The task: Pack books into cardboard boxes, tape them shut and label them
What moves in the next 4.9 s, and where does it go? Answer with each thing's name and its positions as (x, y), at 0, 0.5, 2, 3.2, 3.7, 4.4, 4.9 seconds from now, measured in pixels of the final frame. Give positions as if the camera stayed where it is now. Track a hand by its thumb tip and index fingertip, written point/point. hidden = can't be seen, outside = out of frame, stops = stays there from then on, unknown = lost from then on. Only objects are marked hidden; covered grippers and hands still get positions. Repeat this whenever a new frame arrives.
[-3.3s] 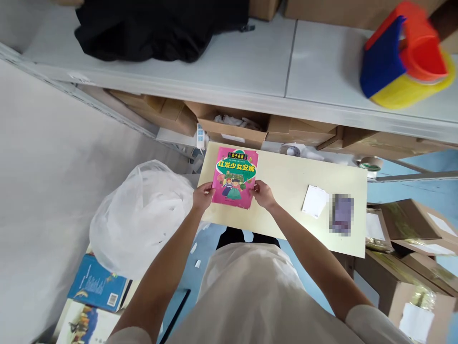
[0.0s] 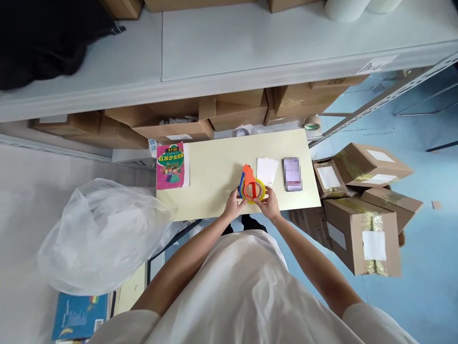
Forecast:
white foam wrap sheet: hidden hidden (87, 239) outside outside (157, 211) (181, 201)
left hand: (246, 200)/(241, 186) (246, 205)/(243, 190) (120, 238)/(116, 229) (32, 255)/(15, 244) outside (126, 195)/(137, 187) (158, 192)/(164, 183)
right hand: (254, 198)/(263, 187) (255, 202)/(264, 190) (169, 223)/(166, 224) outside outside/(21, 188) (225, 188)/(226, 178) (214, 203)/(213, 183)

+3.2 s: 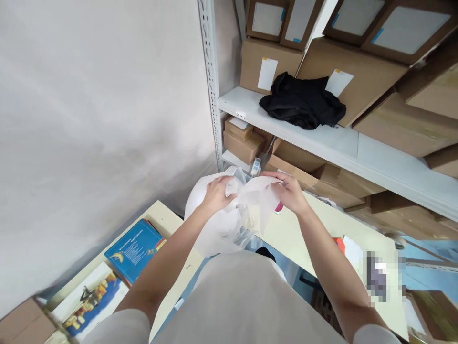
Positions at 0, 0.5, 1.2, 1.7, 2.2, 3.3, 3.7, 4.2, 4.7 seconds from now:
pink picture books: (279, 204) (279, 204) (279, 204) (279, 204) (279, 204) (271, 192) (282, 181) (310, 223) (297, 239)
white foam wrap sheet: (252, 198) (292, 204) (303, 221) (296, 224) (294, 233) (282, 215) stops
left hand: (234, 193)/(233, 181) (246, 173)/(243, 168) (265, 193)/(269, 192) (268, 203)/(270, 199) (271, 240)/(275, 225) (260, 191)/(261, 190) (265, 181)/(266, 179) (291, 219)/(294, 209) (282, 237)/(285, 230)
right hand: (273, 183)/(264, 175) (342, 181)/(337, 179) (333, 241)/(332, 233) (305, 245)/(312, 228) (300, 254)/(300, 235) (280, 198)/(280, 196) (292, 186)/(294, 185) (334, 230)/(327, 229) (316, 251)/(314, 243)

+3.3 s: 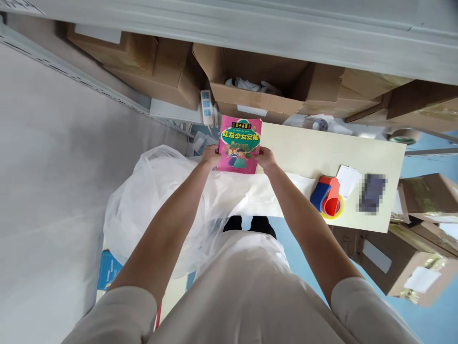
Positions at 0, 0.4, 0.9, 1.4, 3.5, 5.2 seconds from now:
pink picture books: (239, 145) (245, 131) (303, 188) (290, 196) (273, 192) (257, 184)
white foam wrap sheet: (254, 194) (254, 194) (254, 194) (254, 194) (265, 192) (261, 189)
left hand: (223, 154)/(223, 150) (217, 145)/(217, 139) (266, 189)/(270, 173) (264, 201)/(266, 190) (254, 190)/(253, 188) (253, 188)/(257, 189)
right hand: (251, 154)/(252, 150) (261, 137)/(265, 130) (326, 190)/(316, 186) (303, 202)/(301, 191) (265, 217)/(265, 201) (256, 209)/(255, 188)

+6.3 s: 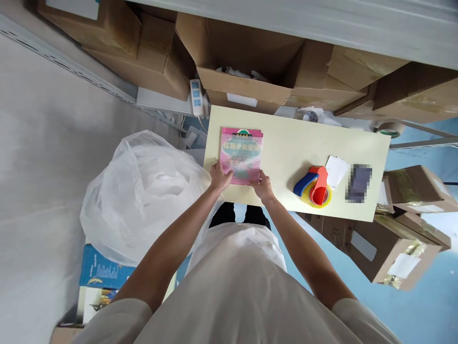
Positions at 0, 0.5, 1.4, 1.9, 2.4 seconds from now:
pink picture books: (240, 156) (235, 131) (234, 137) stops
white foam wrap sheet: (240, 160) (235, 135) (233, 140) stops
left hand: (232, 171)/(220, 160) (226, 154)/(216, 140) (221, 201)/(222, 186) (219, 227)/(216, 208) (213, 301)/(203, 281)

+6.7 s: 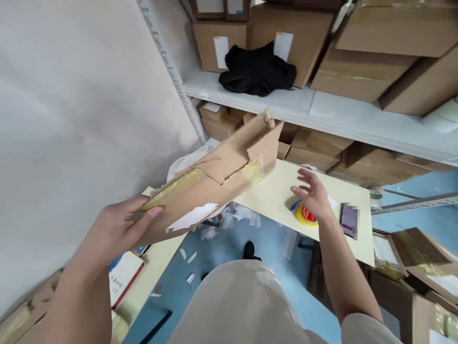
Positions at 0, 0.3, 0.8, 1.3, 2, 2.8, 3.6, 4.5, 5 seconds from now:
brown cardboard box with old tape: (211, 182) (250, 176) (267, 159) (269, 157) (269, 167) (265, 166) (263, 167) (265, 173) (264, 174)
left hand: (169, 203)/(156, 208) (221, 175)/(211, 180) (243, 156)/(245, 151) (253, 162)/(254, 166) (250, 166)/(240, 147) (236, 174)/(244, 163) (210, 159)/(229, 157) (241, 165)/(232, 154) (240, 168)/(233, 156)
right hand: (288, 187)/(296, 170) (323, 162)/(320, 147) (338, 153)/(332, 151) (337, 162)/(327, 158) (318, 168)/(315, 148) (314, 167)/(302, 153) (310, 188)/(308, 172) unknown

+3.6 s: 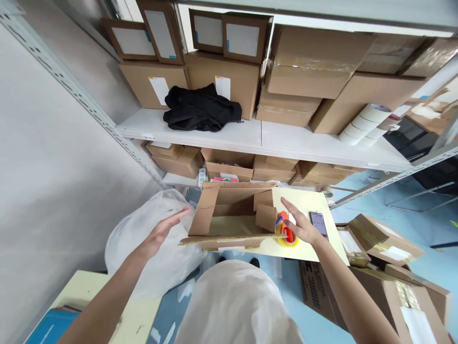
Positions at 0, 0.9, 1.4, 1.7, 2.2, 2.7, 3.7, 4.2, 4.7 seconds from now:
orange and blue tape dispenser: (286, 230) (286, 230) (286, 230) (286, 230) (286, 230) (286, 230) (289, 228) (335, 220) (280, 208)
brown cardboard box with old tape: (233, 215) (236, 213) (236, 218) (234, 216) (242, 218) (243, 222) (244, 219) (258, 223) (262, 227)
left hand: (164, 233)/(192, 211) (209, 213)/(195, 200) (208, 216)/(197, 202) (205, 211)/(192, 199) (212, 204)/(209, 199) unknown

